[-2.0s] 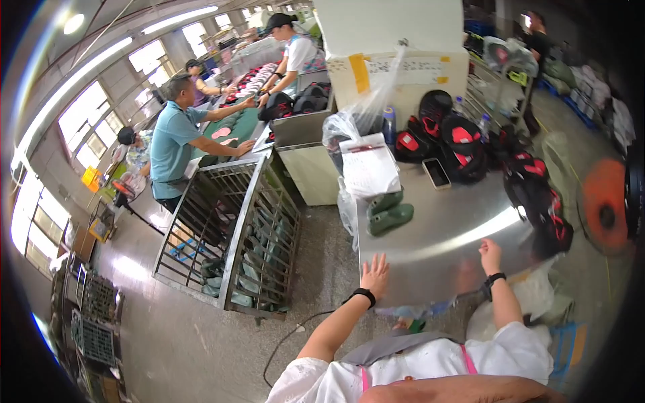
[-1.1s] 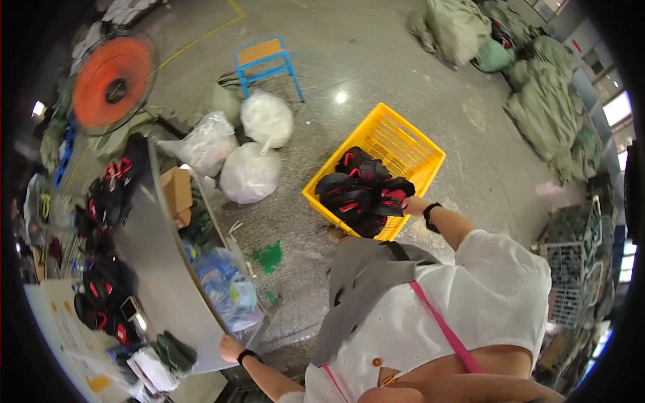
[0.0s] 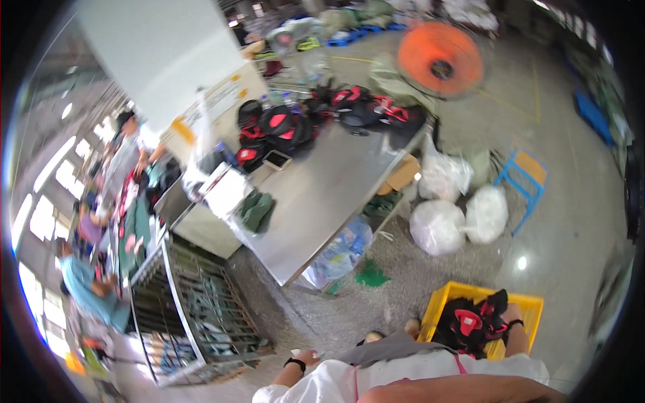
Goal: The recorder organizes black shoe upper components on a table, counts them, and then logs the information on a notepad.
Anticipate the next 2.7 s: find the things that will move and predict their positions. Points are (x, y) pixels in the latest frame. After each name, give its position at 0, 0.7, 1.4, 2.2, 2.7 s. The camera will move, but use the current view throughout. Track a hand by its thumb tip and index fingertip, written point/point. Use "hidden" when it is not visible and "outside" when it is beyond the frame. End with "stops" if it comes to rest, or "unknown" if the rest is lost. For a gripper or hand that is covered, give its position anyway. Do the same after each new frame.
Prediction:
strung bundle of black and red shoe uppers: (472, 322) (368, 188) (338, 181) (312, 164) (324, 189)
left hand: (321, 361)/(317, 354) (345, 283)/(326, 266) (328, 238)/(328, 230) (272, 214)/(260, 216) (343, 252)/(306, 250)
right hand: (502, 315)/(505, 310) (449, 21)/outside (354, 102)/(349, 101) (356, 89)/(346, 85) (399, 192)/(398, 192)

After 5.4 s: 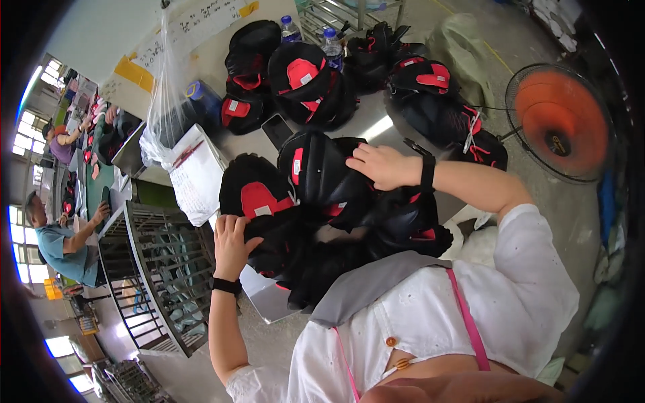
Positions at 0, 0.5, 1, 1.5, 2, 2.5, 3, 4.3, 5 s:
strung bundle of black and red shoe uppers: (338, 207) (339, 210) (336, 205) (337, 207) (341, 204) (372, 194) (378, 192) (386, 178) (382, 185)
stack of black and red shoe uppers: (259, 207) (260, 207) (262, 204) (263, 206) (260, 217) (262, 219) (269, 197) (273, 204) (273, 204)
white tie string: hidden hidden (309, 204) (304, 207) (296, 205) (334, 113) hidden (401, 98) (269, 140)
left hand: (258, 238)/(248, 219) (287, 236)/(286, 213) (297, 234)/(290, 218) (298, 210)/(294, 213) (290, 220)/(284, 218) (259, 196)/(259, 200) (257, 173)/(255, 177) (366, 154)/(351, 135) (320, 296)/(303, 282)
right hand: (376, 184)/(353, 162) (301, 193)/(300, 192) (293, 195)/(293, 192) (302, 203)/(310, 204) (309, 207)/(309, 204) (334, 136)/(343, 146) (344, 125)/(339, 134) (483, 148)/(472, 131) (359, 259)/(351, 229)

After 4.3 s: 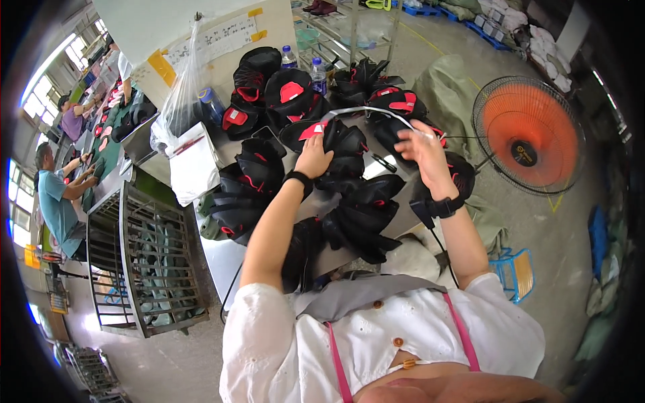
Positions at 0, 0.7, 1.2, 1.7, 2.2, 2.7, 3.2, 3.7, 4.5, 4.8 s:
stack of black and red shoe uppers: (302, 252) (279, 254) (257, 265) (265, 254) (270, 257) (255, 251) (155, 291) (137, 271) (123, 176) (115, 145)
stack of black and red shoe uppers: (249, 186) (249, 186) (249, 186) (249, 186) (249, 198) (239, 182) (136, 219) (123, 211) (99, 143) (102, 116)
white tie string: (363, 109) (259, 135) stops
left hand: (332, 155)/(322, 139) (276, 277)/(261, 255) (241, 284)/(231, 261) (254, 271)/(237, 255) (256, 262)/(242, 242) (241, 256)/(226, 215) (152, 297)/(131, 255) (136, 276)/(118, 245) (115, 176)/(105, 171) (110, 146)/(98, 138)
right hand: (419, 134)/(413, 126) (318, 250)/(313, 219) (347, 261)/(335, 260) (322, 251)/(309, 239) (249, 191)/(252, 175) (261, 173)/(256, 165) (151, 225)/(148, 211) (133, 216)/(130, 206) (104, 137)/(100, 133) (104, 111)/(100, 107)

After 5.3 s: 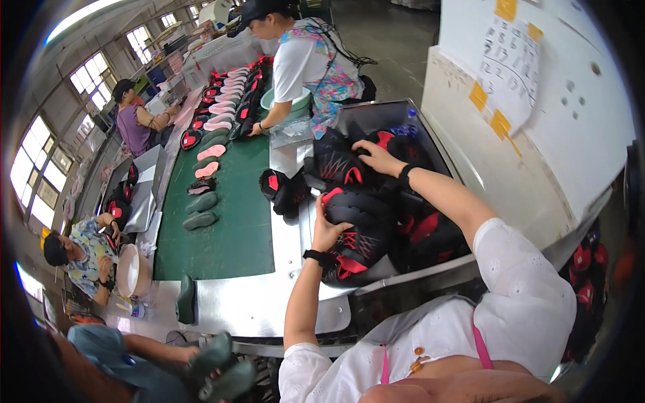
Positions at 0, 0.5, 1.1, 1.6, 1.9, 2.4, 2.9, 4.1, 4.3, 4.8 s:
strung bundle of black and red shoe uppers: (579, 316) (579, 316) (579, 316) (579, 316) (579, 316) (582, 323) (592, 341) hidden hidden hidden
stack of black and red shoe uppers: (358, 230) (355, 243) (377, 208) hidden hidden hidden hidden hidden hidden hidden
stack of black and red shoe uppers: (341, 161) (359, 158) (374, 166) hidden hidden hidden hidden hidden hidden hidden
left hand: (351, 226)/(323, 193) (391, 204)/(370, 173) (379, 250)/(378, 232) (555, 321)/(565, 317) (566, 314)/(574, 297) (575, 314)/(571, 314) unknown
right hand: (359, 159)/(351, 148) (400, 184)/(391, 175) (583, 342)/(581, 341) (524, 385)/(532, 378) (534, 378)/(543, 375) (561, 365)/(557, 366) unknown

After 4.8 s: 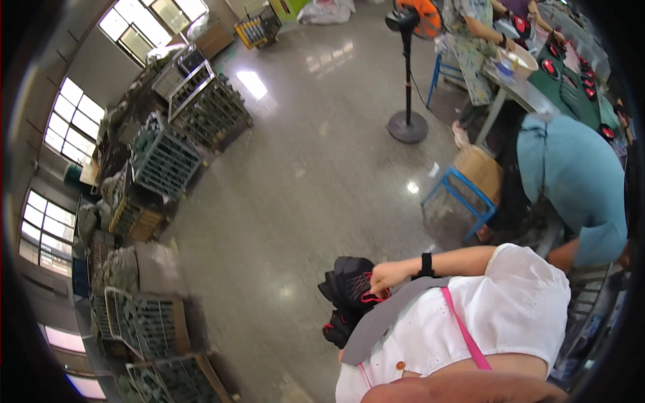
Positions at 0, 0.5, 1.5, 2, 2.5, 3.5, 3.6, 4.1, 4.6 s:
strung bundle of black and red shoe uppers: (350, 297) (314, 161) (329, 57) (358, 36) (411, 5) (504, 27) stops
white tie string: (351, 246) (256, 160) hidden hidden outside (481, 8) outside (458, 11) (372, 19)
left hand: (331, 336)/(337, 338) (284, 171)/(289, 174) (308, 58)/(308, 59) (341, 48)/(337, 46) outside (471, 1)/outside (458, 0)/outside (417, 14)/(418, 17) (386, 20)/(386, 22)
right hand: (372, 289)/(381, 293) (355, 146)/(356, 153) (331, 42)/(333, 45) (361, 14)/(362, 17) outside (468, 6)/(469, 8) outside/(454, 1) (397, 17)/(396, 20) (356, 34)/(356, 35)

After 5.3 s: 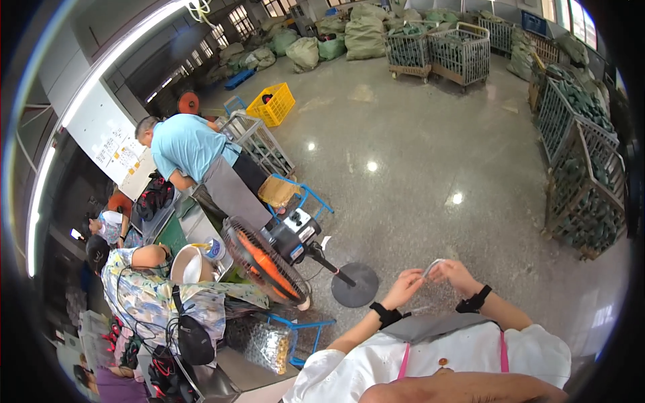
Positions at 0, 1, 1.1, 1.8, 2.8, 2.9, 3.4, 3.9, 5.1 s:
white tie string: (431, 266) (386, 139) (381, 135) (336, 96) (285, 95) (278, 95) (258, 98) (241, 92) hidden
left hand: (422, 282)/(426, 281) (382, 144)/(382, 145) (376, 139)/(377, 141) (330, 98)/(333, 96) (283, 96)/(282, 98) (277, 92)/(276, 93) (255, 93)/(256, 94) (240, 92)/(241, 92) (241, 114)/(242, 117)
right hand: (440, 268)/(433, 275) (390, 136)/(384, 140) (386, 131)/(381, 135) (336, 93)/(342, 95) (285, 94)/(287, 95) (281, 96)/(283, 97) (262, 102)/(262, 103) (269, 102)/(271, 103) (269, 91)/(270, 91)

